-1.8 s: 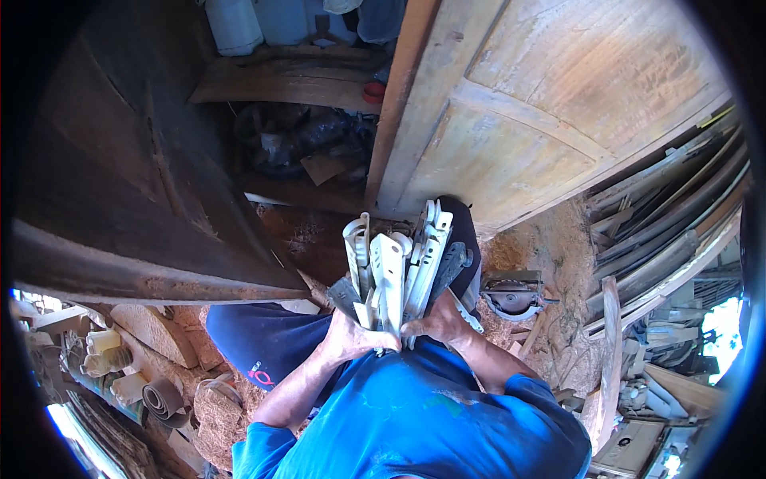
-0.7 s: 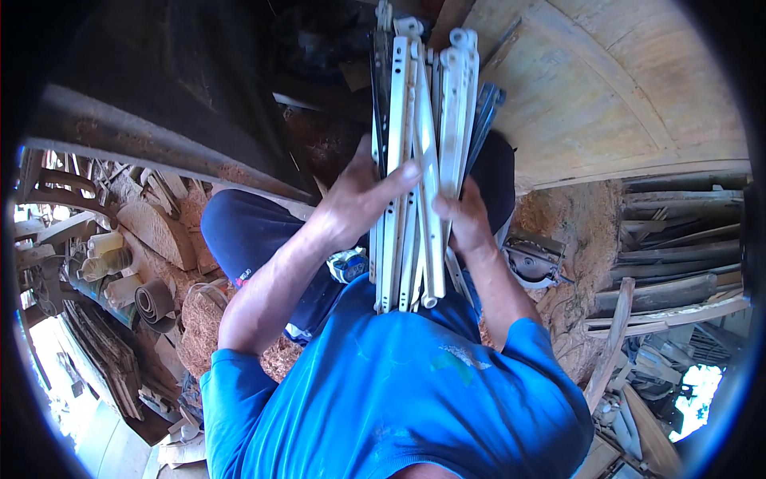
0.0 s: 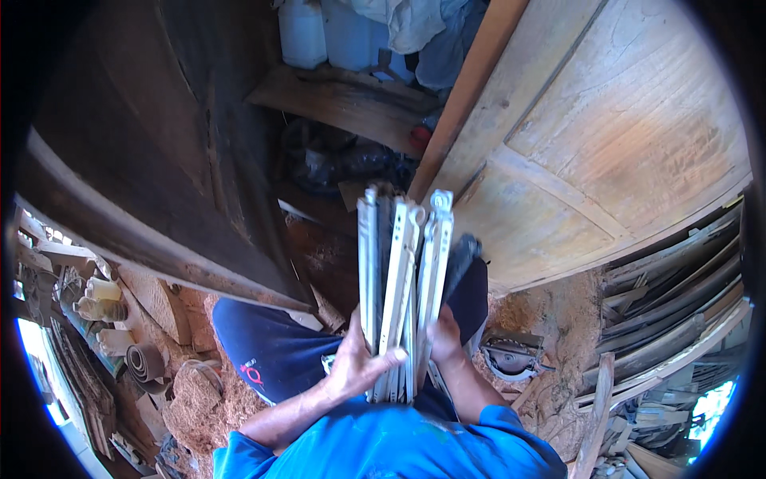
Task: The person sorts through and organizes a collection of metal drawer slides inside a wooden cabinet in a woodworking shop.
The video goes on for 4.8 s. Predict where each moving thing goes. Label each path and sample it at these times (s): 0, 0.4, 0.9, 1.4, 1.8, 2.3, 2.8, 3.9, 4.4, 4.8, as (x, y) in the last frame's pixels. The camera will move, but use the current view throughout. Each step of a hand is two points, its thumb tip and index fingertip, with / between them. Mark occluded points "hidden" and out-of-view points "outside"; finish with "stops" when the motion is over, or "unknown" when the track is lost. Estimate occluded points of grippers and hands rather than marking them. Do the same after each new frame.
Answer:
bundle of metal drawer slides: (405, 293) (444, 313) (428, 311) (415, 297) (418, 298) (415, 297) (408, 294) (393, 291) (366, 296) (362, 304)
left hand: (408, 356)/(376, 302) (415, 377)/(405, 326) (405, 371)/(397, 332) (380, 350)/(384, 321) (386, 341)/(393, 308) (382, 335)/(390, 304) (381, 328)/(385, 309) (368, 309)/(381, 295) (347, 309)/(367, 291) (345, 308)/(368, 294)
right hand: (428, 332)/(407, 296) (440, 366)/(447, 302) (449, 355)/(439, 308) (457, 336)/(440, 306) (452, 336)/(431, 293) (446, 336)/(430, 291) (431, 329)/(424, 294) (406, 309)/(402, 290) (372, 295)/(387, 254) (367, 299)/(379, 256)

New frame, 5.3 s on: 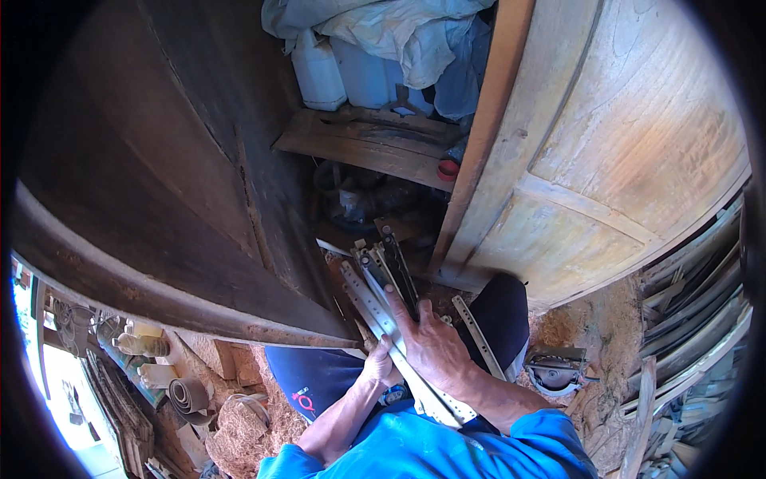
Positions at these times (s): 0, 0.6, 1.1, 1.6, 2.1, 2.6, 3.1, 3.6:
bundle of metal drawer slides: (397, 335) (402, 318) (412, 335) (402, 323) (395, 312) (388, 302) (404, 308) (419, 313)
small clear plastic bag of hardware: hidden hidden hidden hidden hidden hidden (300, 87) (328, 97)
left hand: (381, 340)/(415, 324) (381, 325)/(414, 310) (378, 323)/(424, 307) (390, 324)/(412, 318) (393, 321)/(413, 315) (392, 319)/(412, 313) (388, 314)/(412, 310) (402, 317)/(438, 310)
right hand: (409, 337)/(402, 290) (395, 313)/(389, 282) (341, 222)/(338, 198) (293, 125)/(299, 120) (296, 120)/(302, 115) (295, 124)/(294, 120) (310, 80)/(298, 68) (351, 118)/(334, 91)

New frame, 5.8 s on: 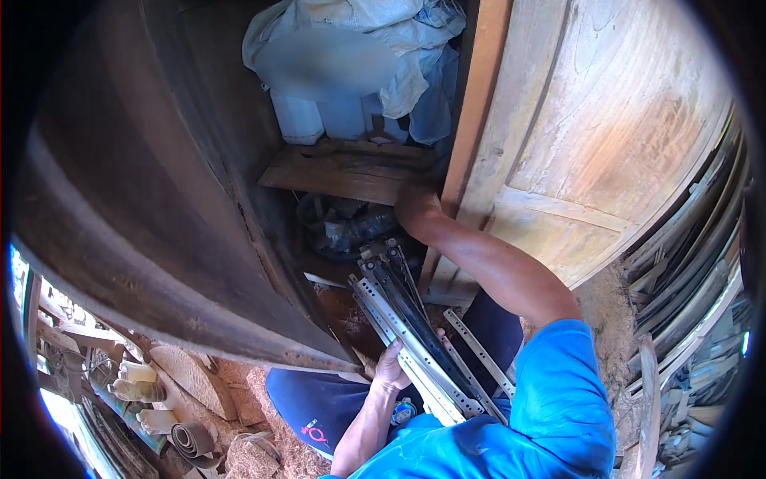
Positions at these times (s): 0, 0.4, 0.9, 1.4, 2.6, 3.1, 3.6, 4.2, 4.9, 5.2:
bundle of metal drawer slides: (413, 338) (414, 337) (405, 331) (412, 334) (389, 328) (404, 329) (404, 331) (397, 323) (414, 337) (417, 344)
left hand: (397, 342)/(429, 327) (399, 342)/(428, 326) (401, 346)/(415, 339) (403, 342)/(425, 335) (399, 344)/(416, 337) (404, 341)/(419, 337) (406, 341)/(418, 336) (407, 340)/(420, 334) (409, 342)/(431, 334) (409, 346)/(435, 338)
right hand: (410, 208)/(411, 207) (415, 216)/(418, 213) (380, 150)/(388, 148) (379, 154)/(378, 144) (350, 151)/(355, 146) (385, 148)/(393, 148) (401, 157)/(411, 153) (399, 169)/(410, 161) (392, 143)/(403, 132) (361, 214)/(358, 212)

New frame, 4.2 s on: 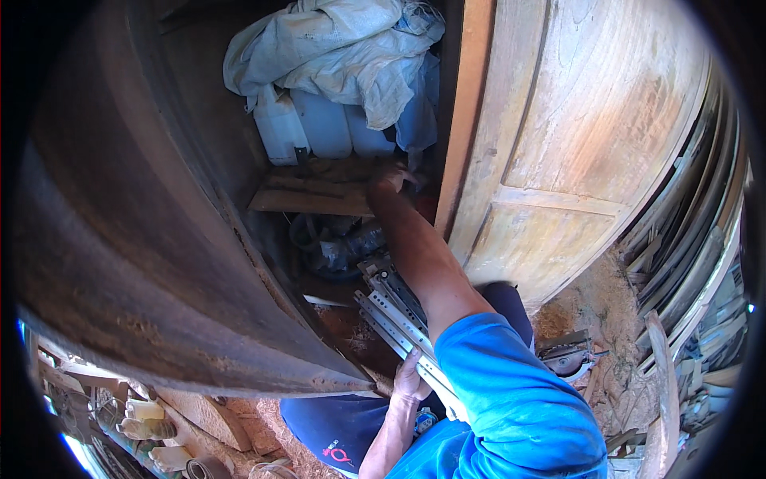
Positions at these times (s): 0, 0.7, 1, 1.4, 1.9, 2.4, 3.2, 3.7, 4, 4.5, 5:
bundle of metal drawer slides: (405, 335) (424, 346) (428, 353) (418, 354) (407, 339) (413, 339) (425, 338) (411, 327) (374, 276) (325, 217) (326, 205)
left hand: (417, 350)/(429, 343) (421, 352)/(440, 341) (421, 356)/(445, 344) (410, 368)/(438, 348) (408, 361)/(426, 357) unknown
right hand: (387, 182)/(397, 173) (379, 156)/(389, 145) (357, 230)/(354, 228) (365, 253)/(363, 248) (351, 252)/(347, 247) (340, 244)/(337, 237) (397, 238)/(389, 245) (459, 359)/(431, 308) (441, 335)/(410, 270) (391, 257)/(368, 199) (362, 218)/(352, 185)

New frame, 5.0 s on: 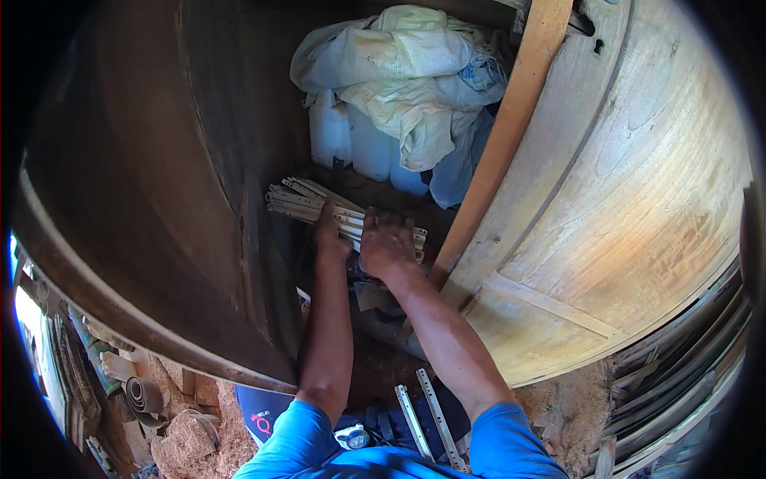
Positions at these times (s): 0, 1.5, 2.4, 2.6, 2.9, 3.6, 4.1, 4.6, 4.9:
bundle of metal drawer slides: (345, 219) (364, 207) (350, 176) (346, 172) (351, 182) (376, 198) (360, 184) (359, 195) (360, 195)
round grinding disc: hidden (392, 157) (371, 220) (386, 225) (395, 230) (396, 254) (385, 224) (426, 195) hidden
left hand: (327, 198)/(333, 200) (367, 200)/(364, 199) (355, 207)/(371, 195) (344, 206)/(366, 195) (354, 209)/(375, 196) (380, 216)/(373, 211) (368, 191)/(343, 181) (365, 212)/(348, 205) (360, 212)/(351, 207)
right hand: (370, 246)/(374, 211) (385, 159)/(389, 151) (379, 233)/(393, 245) (391, 247)/(415, 241) (412, 248)/(444, 217) (408, 268)/(427, 241) (391, 244)/(410, 217) (412, 204)/(427, 184) (393, 233)/(392, 212)

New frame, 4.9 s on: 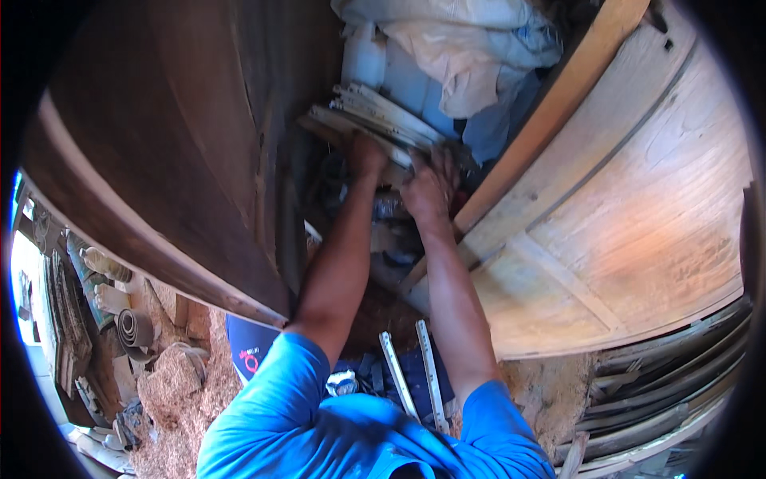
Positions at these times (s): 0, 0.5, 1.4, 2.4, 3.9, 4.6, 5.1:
bundle of metal drawer slides: (381, 129) (384, 127) (395, 146) (391, 139) stops
single white drawer slide: (431, 375) (431, 375) (431, 375) (453, 336) (398, 315) (370, 305) (387, 322)
single white drawer slide: (399, 377) (399, 377) (399, 377) (408, 350) (389, 309) (357, 295) (380, 315)
left hand: (377, 148)/(369, 143) (370, 123)/(345, 113) (394, 147)/(367, 132) (389, 291)/(396, 291) (402, 407)/(407, 383) (365, 305)/(381, 302) (369, 325)/(379, 324)
right hand: (412, 173)/(413, 151) (409, 168)/(411, 157) (399, 231)/(393, 209) (442, 375)/(440, 371) (392, 340)/(384, 323) (373, 354)/(382, 334) (382, 354)/(388, 334)

